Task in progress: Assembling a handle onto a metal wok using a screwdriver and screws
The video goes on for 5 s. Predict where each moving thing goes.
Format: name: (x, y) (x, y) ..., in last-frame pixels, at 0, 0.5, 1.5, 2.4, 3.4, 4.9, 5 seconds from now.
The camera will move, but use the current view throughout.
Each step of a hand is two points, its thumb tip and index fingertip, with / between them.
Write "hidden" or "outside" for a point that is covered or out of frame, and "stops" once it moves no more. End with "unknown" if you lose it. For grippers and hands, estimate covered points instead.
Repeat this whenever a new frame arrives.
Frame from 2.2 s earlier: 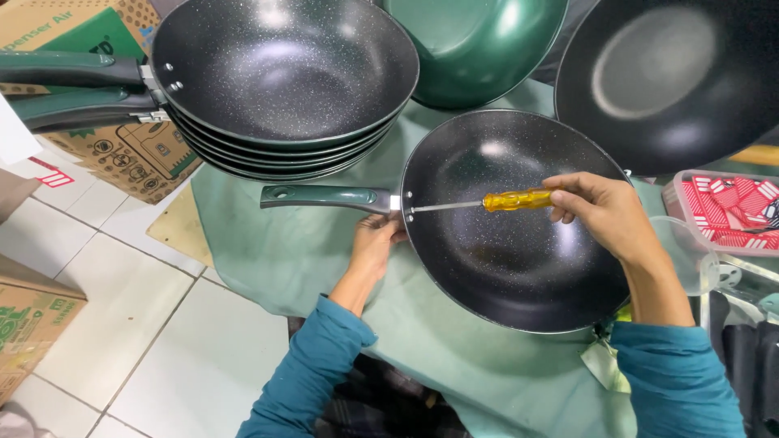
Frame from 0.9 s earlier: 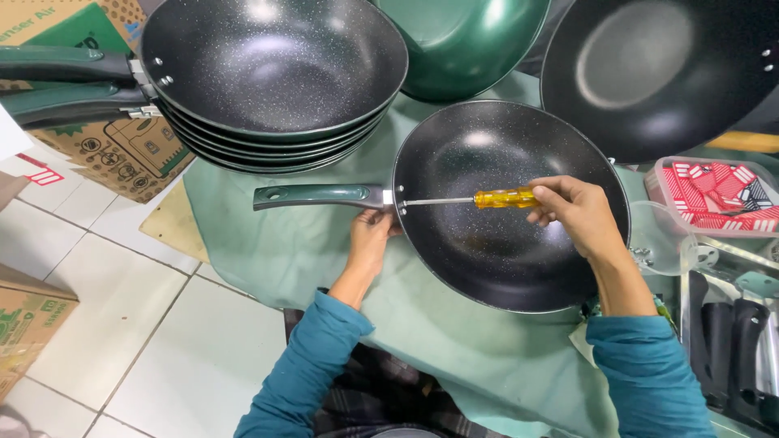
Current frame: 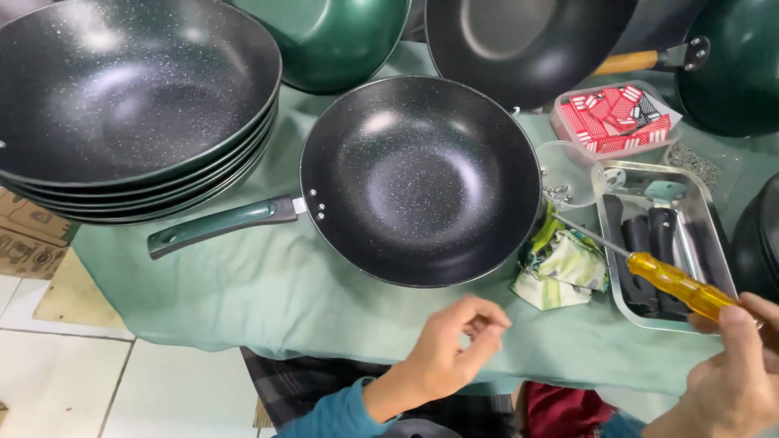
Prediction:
speckled black wok with dark green handle: (420, 181) (420, 181) (422, 181) (424, 185) (393, 187) (385, 196) (383, 194)
yellow-handled screwdriver: (649, 268) (559, 266) (521, 257) stops
left hand: (495, 331)/(501, 324) (554, 295)/(553, 260) (362, 258)/(353, 235) (388, 281)/(376, 254) (278, 188)/(276, 131) (364, 151)/(383, 127) (370, 155)/(388, 131)
right hand: (733, 306)/(742, 291) (575, 304)/(595, 298) (540, 276)/(547, 260) (507, 266)/(500, 250) (496, 281)/(494, 246) (474, 240)/(469, 231) (469, 246)/(464, 234)

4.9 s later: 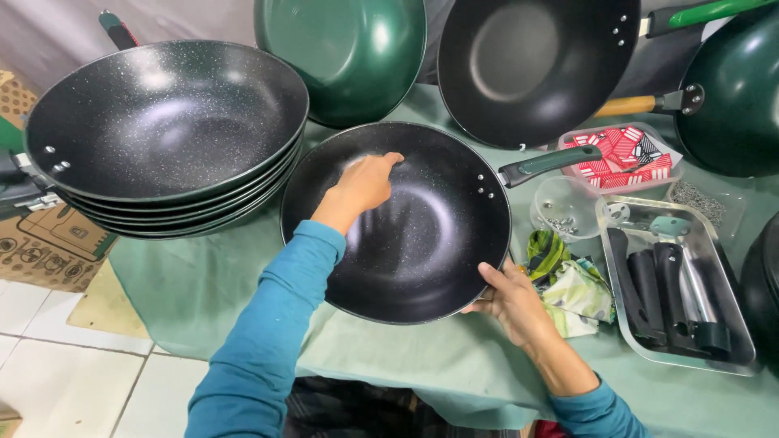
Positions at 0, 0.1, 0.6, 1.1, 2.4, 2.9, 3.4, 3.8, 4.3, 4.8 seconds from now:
red and white striped tag: hidden hidden hidden hidden (609, 147) (612, 165) (606, 159) (592, 148) (550, 186) (509, 216)
small metal ball chain: hidden hidden hidden hidden hidden (683, 193) (699, 177) (713, 163) (604, 185) (548, 210)
left hand: (379, 181)/(397, 159) (384, 184)/(401, 163) (470, 190)/(479, 172) (596, 189)/(598, 188) (588, 166)/(594, 151) (613, 167)/(607, 165) (603, 159)/(595, 167) (589, 147)/(592, 142) (544, 190)/(555, 188) (534, 225)/(538, 221)
right hand: (480, 267)/(476, 258) (475, 271)/(471, 261) (511, 308)/(493, 296) (633, 171)/(630, 163) (627, 138)/(627, 139) (695, 183)/(695, 184) (697, 199)/(723, 208) (728, 170)/(718, 164) (621, 181)/(615, 177) (563, 197)/(558, 193)

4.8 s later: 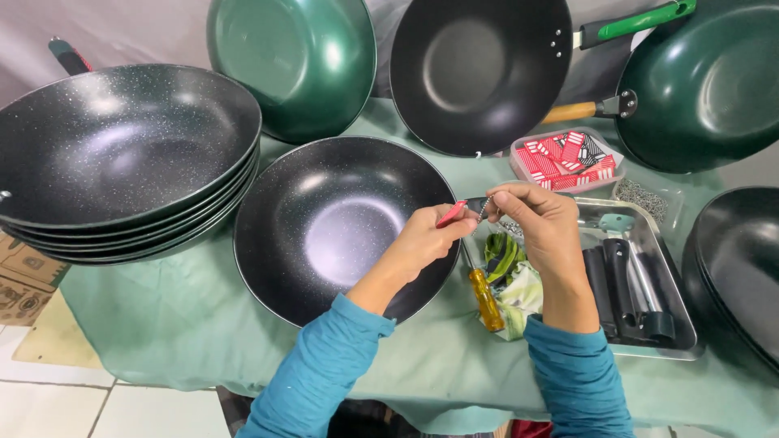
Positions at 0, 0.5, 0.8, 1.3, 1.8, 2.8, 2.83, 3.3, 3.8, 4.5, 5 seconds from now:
speckled black wok with dark green handle: (348, 232) (348, 232) (348, 232) (348, 232) (348, 232) (368, 213) (369, 212) (369, 204) stops
red and white striped tag: (450, 215) (439, 211) (426, 208) (421, 212) (389, 272) (358, 262) (357, 260) (361, 232) (435, 234) (442, 229) (444, 240)
small metal ball chain: (484, 208) (469, 214) (454, 222) (447, 212) (441, 211) (463, 207) (463, 207) (465, 199) hidden hidden hidden
left hand: (472, 222)/(478, 218) (470, 219)/(467, 221) (456, 213)/(451, 216) (449, 209)/(446, 217) (397, 268)/(404, 243) (361, 259)/(367, 240) (359, 257)/(365, 238) (360, 219)/(363, 214) (441, 213)/(446, 208) (447, 218)/(442, 202) (444, 223)/(443, 209)
right hand: (496, 195)/(492, 191) (480, 205)/(481, 187) (454, 221)/(450, 208) (447, 209)/(447, 207) (461, 192)/(460, 193) (481, 185)/(481, 186) (482, 185)/(482, 186) (471, 184)/(471, 184) (457, 206)/(451, 203) (455, 212)/(452, 212) (456, 222)/(451, 223)

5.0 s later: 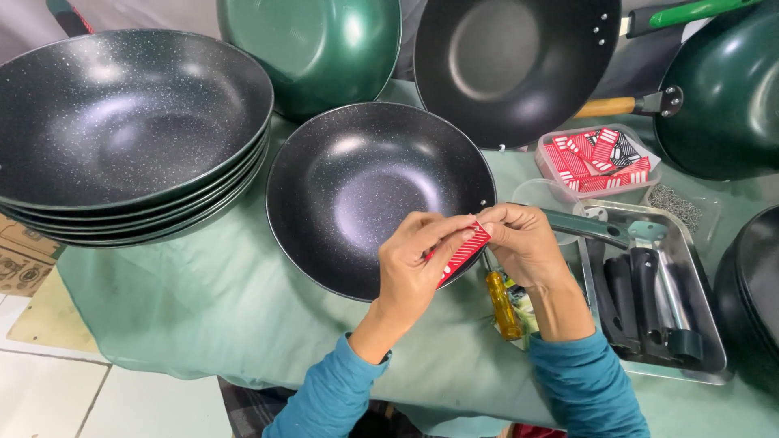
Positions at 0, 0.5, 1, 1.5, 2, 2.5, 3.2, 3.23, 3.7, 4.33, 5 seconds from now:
red and white striped tag: (464, 248) (455, 246) (486, 243) (554, 252) (602, 259) (580, 240) (582, 245) (583, 246) (581, 246) (580, 245) (557, 296)
small metal ball chain: hidden hidden (515, 238) (595, 291) hidden hidden hidden hidden hidden (588, 230) (574, 284)
left hand: (467, 232)/(468, 217) (462, 230)/(460, 233) (488, 235)/(482, 239) (585, 295)/(582, 290) (592, 257)/(589, 247) (569, 249)/(563, 239) (570, 247)/(566, 234) (569, 247)/(566, 235) (568, 249)/(564, 239) (567, 242)/(563, 234) (570, 282)/(556, 278)
right hand: (477, 228)/(471, 227) (469, 240)/(466, 234) (534, 247)/(532, 236) (611, 272)/(626, 266) (601, 244)/(621, 247) (584, 234)/(603, 234) (590, 234)/(607, 225) (590, 234)/(604, 226) (591, 231)/(592, 229) (593, 217)/(584, 226) (589, 285)/(582, 290)

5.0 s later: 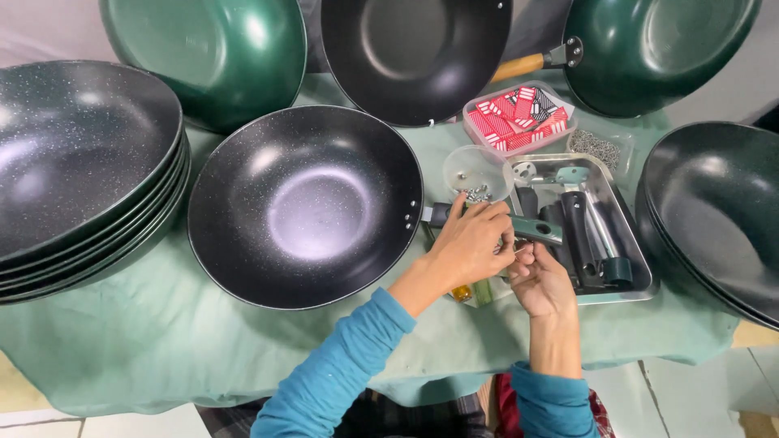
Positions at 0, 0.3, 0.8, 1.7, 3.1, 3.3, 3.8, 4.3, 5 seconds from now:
red and white striped tag: (504, 260) (499, 285) hidden hidden hidden hidden hidden hidden hidden
small metal ball chain: (520, 245) (517, 256) hidden hidden hidden hidden (537, 248) (536, 249) hidden
left hand: (510, 244)/(498, 242) (506, 253)/(498, 250) (520, 274)/(516, 269) (523, 283)/(518, 278) (524, 255)/(518, 264) (533, 249)/(529, 255) (530, 247)/(547, 235) (528, 247)/(548, 229) (530, 250)/(552, 229)
right hand: (536, 242)/(531, 248) (540, 255)/(539, 263) (545, 266)/(542, 255) (536, 265)/(534, 265) (545, 249)/(547, 247) stops

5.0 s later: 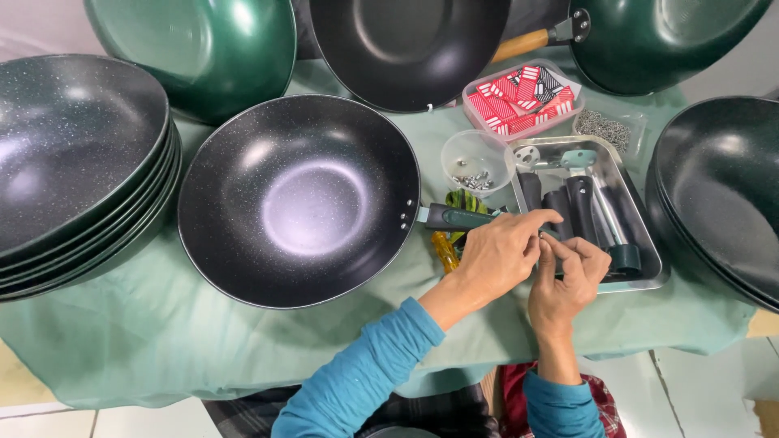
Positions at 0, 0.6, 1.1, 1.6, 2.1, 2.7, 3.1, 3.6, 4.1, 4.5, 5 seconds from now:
red and white striped tag: hidden hidden (518, 266) (515, 297) stops
green and white patterned cloth: (464, 206) (464, 206) (464, 206) (464, 206) (469, 243) (458, 260) (510, 227) (446, 208) (442, 214) (491, 228) (464, 217)
left hand: (533, 237)/(556, 215) (530, 236)/(553, 211) (526, 226)/(542, 207) (461, 248)/(477, 244) (433, 265)/(429, 244) (438, 251)/(435, 238) (440, 233)/(433, 217) (440, 245)/(443, 226) (439, 250)/(440, 227) (433, 248)/(430, 221) (438, 249)/(437, 225)
right hand: (547, 238)/(548, 234) (545, 233)/(544, 233) (543, 231)/(542, 230) (532, 256)/(529, 245) (451, 262)/(454, 245) (460, 267)/(463, 255) (517, 238)/(525, 218) (430, 214)/(429, 195) (415, 218)/(426, 200) (477, 243)/(468, 218) (445, 242)/(437, 214)

